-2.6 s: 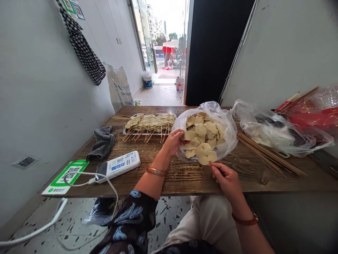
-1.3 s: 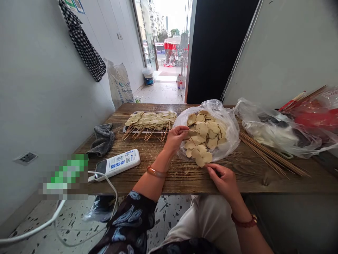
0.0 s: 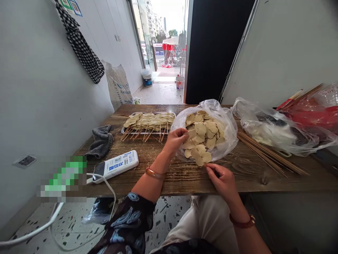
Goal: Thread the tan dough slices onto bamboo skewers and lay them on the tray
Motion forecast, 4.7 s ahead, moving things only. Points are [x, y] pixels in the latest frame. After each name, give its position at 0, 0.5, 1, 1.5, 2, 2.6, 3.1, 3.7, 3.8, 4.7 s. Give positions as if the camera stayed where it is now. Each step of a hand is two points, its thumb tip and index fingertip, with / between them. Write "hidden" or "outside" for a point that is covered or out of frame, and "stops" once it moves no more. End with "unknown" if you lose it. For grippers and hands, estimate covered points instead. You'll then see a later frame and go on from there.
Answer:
tan dough slice: [191, 134] [189, 134] [191, 136] [192, 135] [193, 137] [198, 140] [199, 140] [197, 137] [197, 136] [201, 140]
left hand: [190, 135]/[189, 135] [188, 133]/[186, 133] [190, 136]/[188, 136] [190, 136]/[188, 134] [191, 138]/[189, 137] [198, 137]/[197, 139] [201, 142]/[199, 140] [196, 137]/[196, 138] [197, 137]/[197, 139] [203, 141]/[201, 142]

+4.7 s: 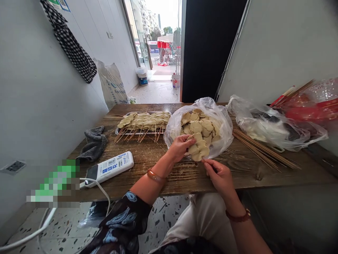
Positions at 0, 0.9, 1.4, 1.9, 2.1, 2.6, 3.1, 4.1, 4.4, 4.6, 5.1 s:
bamboo skewer loaded with tan slices: [198, 148] [220, 142] [217, 142] [202, 148] [199, 150] [194, 152] stops
tan dough slice: [196, 139] [219, 134] [216, 134] [197, 140] [195, 142] hidden hidden hidden hidden hidden hidden
tan dough slice: hidden [190, 139] [190, 138] [185, 134] [182, 132] [181, 130] [181, 130] [185, 133] stops
left hand: [198, 140]/[197, 141] [189, 140]/[189, 139] [185, 142]/[187, 144] [184, 133]/[183, 131] [182, 133]/[179, 130] [180, 132]/[178, 128] [180, 131]/[179, 128] [187, 134]/[183, 133] [182, 132]/[180, 132] [181, 132]/[179, 131] [183, 134]/[182, 133]
right hand: [205, 164]/[201, 162] [221, 160]/[216, 157] [219, 160]/[215, 157] [210, 164]/[206, 162] [208, 167]/[203, 164] [204, 169]/[200, 168] stops

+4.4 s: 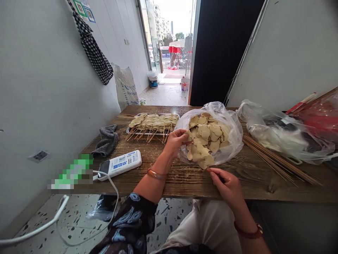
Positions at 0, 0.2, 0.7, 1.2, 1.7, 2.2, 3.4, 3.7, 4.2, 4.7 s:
bamboo skewer loaded with tan slices: [201, 155] [200, 154] [201, 154] [200, 154] [203, 154] [204, 153] [200, 150] [199, 149] [203, 144] [206, 141]
tan dough slice: [190, 136] [188, 136] [191, 137] [192, 138] [195, 138] [196, 138] [195, 138] [195, 138] [200, 132] hidden
left hand: [190, 134]/[187, 134] [189, 134]/[187, 133] [191, 136]/[190, 135] [192, 136]/[191, 136] [196, 138]/[195, 132] [197, 141]/[194, 138] [197, 137]/[197, 138] [197, 138]/[198, 138] [191, 130]/[198, 136] [202, 142]/[205, 141]
right hand: [211, 173]/[206, 171] [211, 173]/[207, 171] [212, 173]/[207, 171] [211, 172]/[207, 170] [213, 171]/[208, 169] [214, 172]/[209, 169] [211, 169]/[206, 168] [209, 167]/[205, 167] [211, 162]/[207, 160] [208, 156]/[203, 154]

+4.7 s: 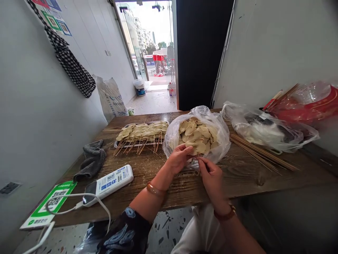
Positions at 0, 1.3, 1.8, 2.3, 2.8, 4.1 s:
bamboo skewer loaded with tan slices: [196, 146] [195, 149] [195, 151] [192, 151] [189, 150] [187, 152]
left hand: [193, 148]/[195, 146] [189, 143]/[187, 146] [191, 148]/[192, 148] [175, 135]/[180, 138] [185, 142]/[184, 138] [177, 139]/[178, 141]
right hand: [200, 161]/[196, 160] [199, 163]/[196, 162] [199, 164]/[195, 164] [199, 165]/[195, 163] [195, 167]/[192, 167] [194, 168]/[192, 169]

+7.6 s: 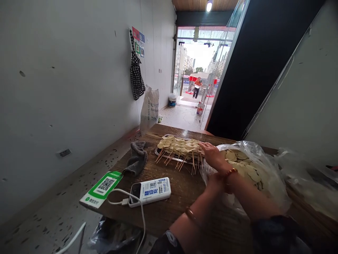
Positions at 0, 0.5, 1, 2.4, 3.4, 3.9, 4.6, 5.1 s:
thin bamboo skewer: hidden hidden hidden [325, 214] [269, 219] [267, 219] [267, 219] [270, 220]
tan dough slice: hidden [228, 194] [228, 194] [228, 194] [228, 194] [230, 193] [231, 191] [239, 190]

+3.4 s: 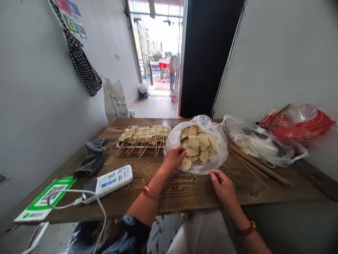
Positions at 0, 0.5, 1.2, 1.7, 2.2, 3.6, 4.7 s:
thin bamboo skewer: [211, 172] [209, 173] [210, 173] [211, 173] [205, 175] [207, 178] [215, 173]
tan dough slice: [186, 164] [187, 164] [187, 162] [189, 159] [193, 165] [196, 162] [206, 155]
left hand: [186, 153]/[186, 154] [185, 163]/[185, 163] [185, 158]/[187, 159] [191, 153]/[188, 152] [195, 160]/[196, 158] [196, 161]/[197, 152] [184, 152]/[184, 150]
right hand: [211, 173]/[209, 175] [210, 174]/[208, 176] [211, 174]/[209, 176] [212, 172]/[210, 174] [198, 164]/[196, 163] [201, 163]/[203, 167] [215, 169]/[211, 167]

